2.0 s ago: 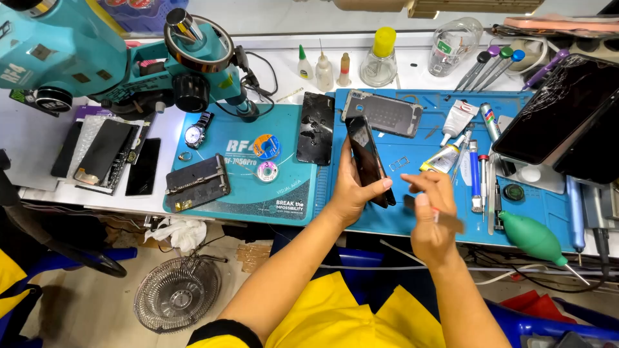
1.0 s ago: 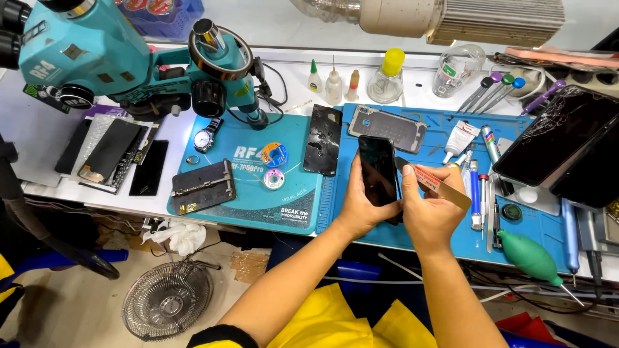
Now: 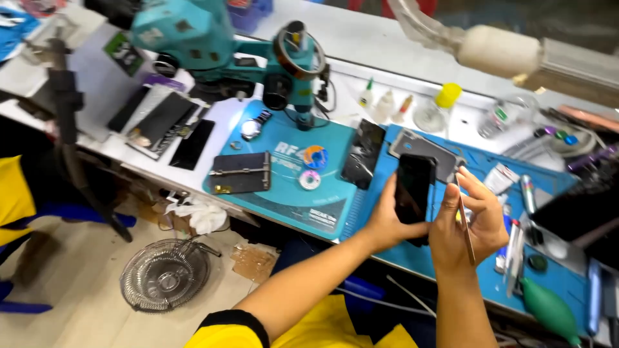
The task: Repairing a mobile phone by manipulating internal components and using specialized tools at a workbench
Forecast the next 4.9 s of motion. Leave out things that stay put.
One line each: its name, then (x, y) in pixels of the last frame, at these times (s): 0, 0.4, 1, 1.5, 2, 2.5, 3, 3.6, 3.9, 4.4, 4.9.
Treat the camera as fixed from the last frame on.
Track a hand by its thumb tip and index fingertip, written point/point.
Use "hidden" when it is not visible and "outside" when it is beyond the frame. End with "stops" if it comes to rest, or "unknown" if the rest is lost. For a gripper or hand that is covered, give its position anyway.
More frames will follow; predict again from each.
opened smartphone with orange flex cables: (414, 193) (405, 192) (390, 191) (393, 191) (396, 192) (404, 197) (417, 208) (424, 209) stops
black phone midframe: hidden (425, 191) (429, 185) (452, 191) (456, 195) (464, 192) stops
flat metal pry tool with red label: (464, 220) (452, 227) (439, 234) (497, 244) (472, 234) (449, 225) (468, 217) stops
small charging port circuit board: hidden hidden (391, 226) (396, 226) (399, 231) (400, 236) (404, 244) (409, 244) stops
left hand: (433, 223)/(411, 168) (422, 213)/(399, 161) (390, 189)/(420, 176) (385, 185)/(419, 172) (387, 186)/(406, 170) (390, 189)/(422, 192) (398, 192)/(436, 209) (410, 196)/(440, 207) (414, 199)/(441, 211) (413, 194)/(440, 208) (412, 189)/(443, 203)
right hand: (454, 187)/(454, 204) (440, 238)/(434, 214) (423, 230)/(418, 219) (464, 230)/(453, 220) (476, 231)/(479, 220) (439, 245)/(459, 232) (462, 214)/(471, 212) (453, 193)/(459, 193) (455, 193)/(458, 192) (455, 197)/(458, 195) (457, 212)/(459, 209)

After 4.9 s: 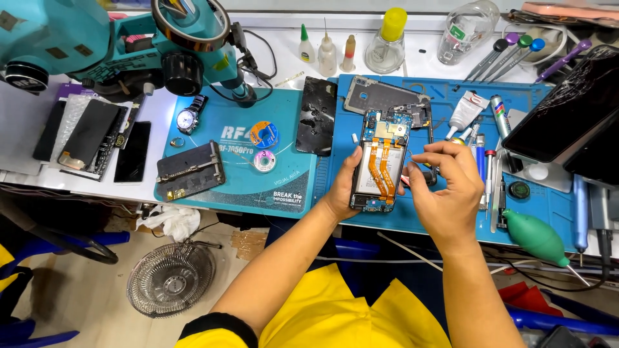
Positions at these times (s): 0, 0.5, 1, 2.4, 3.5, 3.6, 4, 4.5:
opened smartphone with orange flex cables: (381, 161) (391, 169) (392, 168) (381, 168) (373, 154) (368, 148) stops
small charging port circuit board: (373, 205) (380, 210) (382, 210) (369, 210) (371, 196) (370, 189) (379, 183) (384, 183)
left hand: (361, 148)/(398, 155) (376, 159)/(406, 167) (379, 162)/(409, 166) (359, 152)/(401, 167) (350, 138)/(393, 142) (338, 133)/(388, 136) (338, 138)/(386, 135) (354, 149)/(383, 133)
right hand: (415, 161)/(416, 158) (417, 160)/(417, 152) (421, 153)/(429, 146) (412, 155)/(422, 157) (410, 160)/(414, 160) (410, 166)/(413, 164) (394, 175)/(394, 173) (398, 174)/(398, 172)

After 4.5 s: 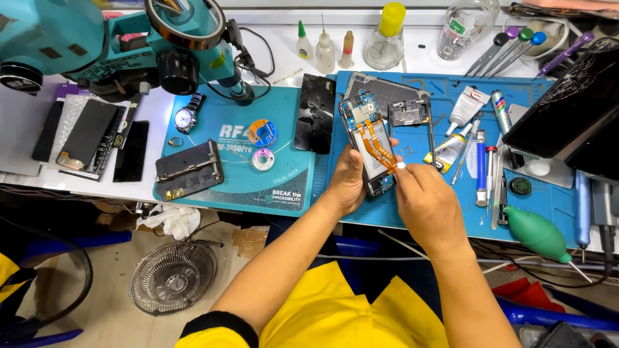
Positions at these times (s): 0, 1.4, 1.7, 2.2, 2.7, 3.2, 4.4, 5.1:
opened smartphone with orange flex cables: (368, 145) (376, 149) (380, 156) (365, 196) (365, 187) stops
small charging port circuit board: (384, 183) (384, 188) (424, 168) (403, 181) (404, 170) (376, 172) (419, 120) (416, 78)
left hand: (353, 148)/(382, 131) (345, 148)/(394, 139) (355, 141)/(400, 144) (375, 191)/(366, 183) (368, 187)/(341, 158) (365, 169)/(369, 168) (416, 127)/(415, 91) (414, 76)/(418, 47)
right hand: (398, 173)/(397, 171) (399, 190)/(391, 181) (436, 168)/(431, 169) (414, 177)/(405, 175) (403, 179)/(407, 168) (382, 187)/(387, 165) (430, 134)/(436, 127) (413, 86)/(415, 86)

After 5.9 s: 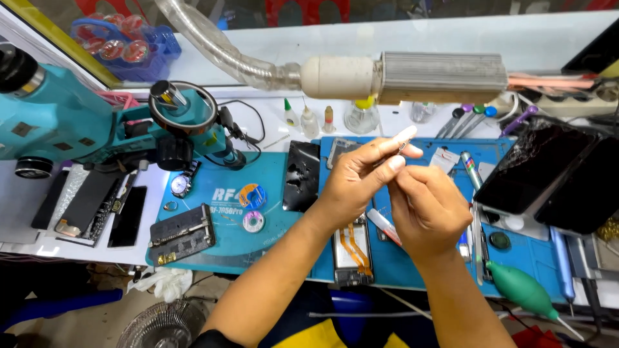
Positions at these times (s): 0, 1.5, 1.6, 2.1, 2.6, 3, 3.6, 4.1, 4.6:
small charging port circuit board: (400, 155) (304, 214) (307, 215) (402, 264) (398, 270) (398, 272) (399, 272) (395, 268) (307, 228)
translucent needle-tip squeeze bottle: (309, 122) (304, 118) (305, 124) (473, 285) (464, 312) (458, 307) (454, 309) (460, 308) (347, 171)
left hand: (402, 160)/(410, 133) (303, 214)/(302, 213) (305, 215)/(303, 213) (390, 269)/(395, 268) (389, 271)/(388, 268) (389, 272)/(390, 269) (388, 271)/(391, 267) (389, 271)/(391, 267) (304, 235)/(303, 223)
right hand: (394, 167)/(392, 180) (302, 122)/(308, 114) (304, 126)/(308, 117) (483, 279)/(483, 260) (446, 317)/(457, 293) (439, 313)/(451, 289) (435, 313)/(451, 290) (448, 312)/(456, 280) (339, 175)/(355, 153)

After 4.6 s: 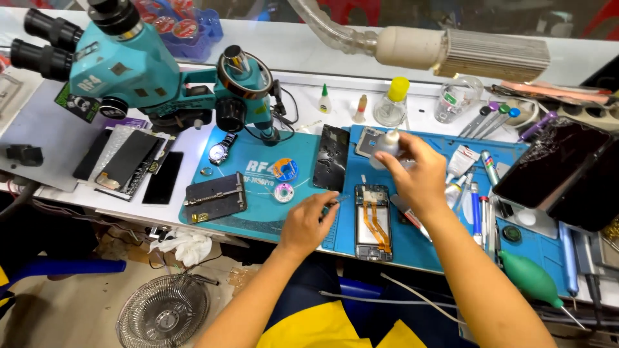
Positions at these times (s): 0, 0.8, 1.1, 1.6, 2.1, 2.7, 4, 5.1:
small charging port circuit board: (339, 199) (334, 196) (425, 244) (430, 257) (433, 257) stops
translucent needle-tip squeeze bottle: (385, 150) (335, 109) stops
green rubber air blower: (528, 275) (528, 275) (531, 271) (529, 253) (527, 263) stops
blue-handled pen brush: (476, 213) (476, 213) (476, 213) (476, 213) (476, 213) (479, 208) (473, 276) (493, 270)
left hand: (335, 206)/(337, 194) (333, 202)/(329, 194) (417, 249)/(415, 250) (421, 259)/(416, 261) (421, 255)/(420, 262) (422, 256)/(418, 261) (421, 259)/(425, 259) (422, 257)/(424, 260)
right hand: (377, 153)/(394, 135) (415, 182)/(415, 173) (517, 283)/(542, 258) (534, 254)/(543, 242) (467, 225)/(480, 228) (480, 228)/(491, 232) (446, 261)/(450, 259) (474, 252)/(477, 244)

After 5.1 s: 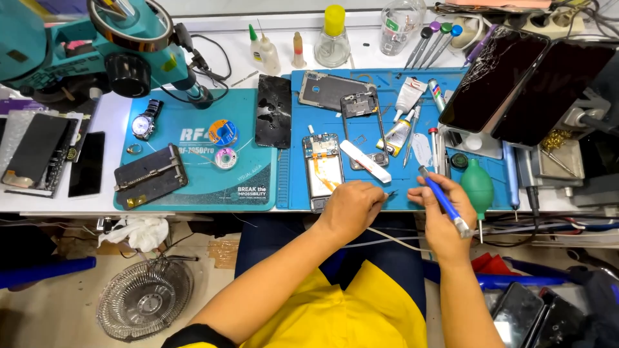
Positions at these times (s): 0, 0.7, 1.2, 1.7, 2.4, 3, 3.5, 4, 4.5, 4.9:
small charging port circuit board: (391, 195) (390, 198) (394, 194) (395, 195) (411, 190) (404, 190) (406, 191) (412, 194) (410, 194) (400, 191)
blue-handled pen brush: (444, 201) (419, 196) (435, 194) (430, 194) (456, 186) (465, 195) (444, 201) (463, 203) (456, 191) (430, 205)
left hand: (378, 201)/(381, 203) (378, 199)/(381, 204) (381, 198)/(384, 203) (380, 199)/(383, 203) (397, 204)/(394, 194) (402, 199)/(405, 186) (395, 197)/(402, 188) (402, 197)/(404, 195) (396, 196)/(397, 196) (394, 186)/(393, 185)
right hand: (427, 186)/(429, 179) (396, 191)/(404, 194) (411, 185)/(418, 189) (407, 188)/(415, 189) (431, 178)/(436, 187) (438, 183)/(441, 187) (417, 188)/(430, 197) (436, 190)/(444, 194) (429, 180)/(441, 186) (408, 192)/(417, 196)

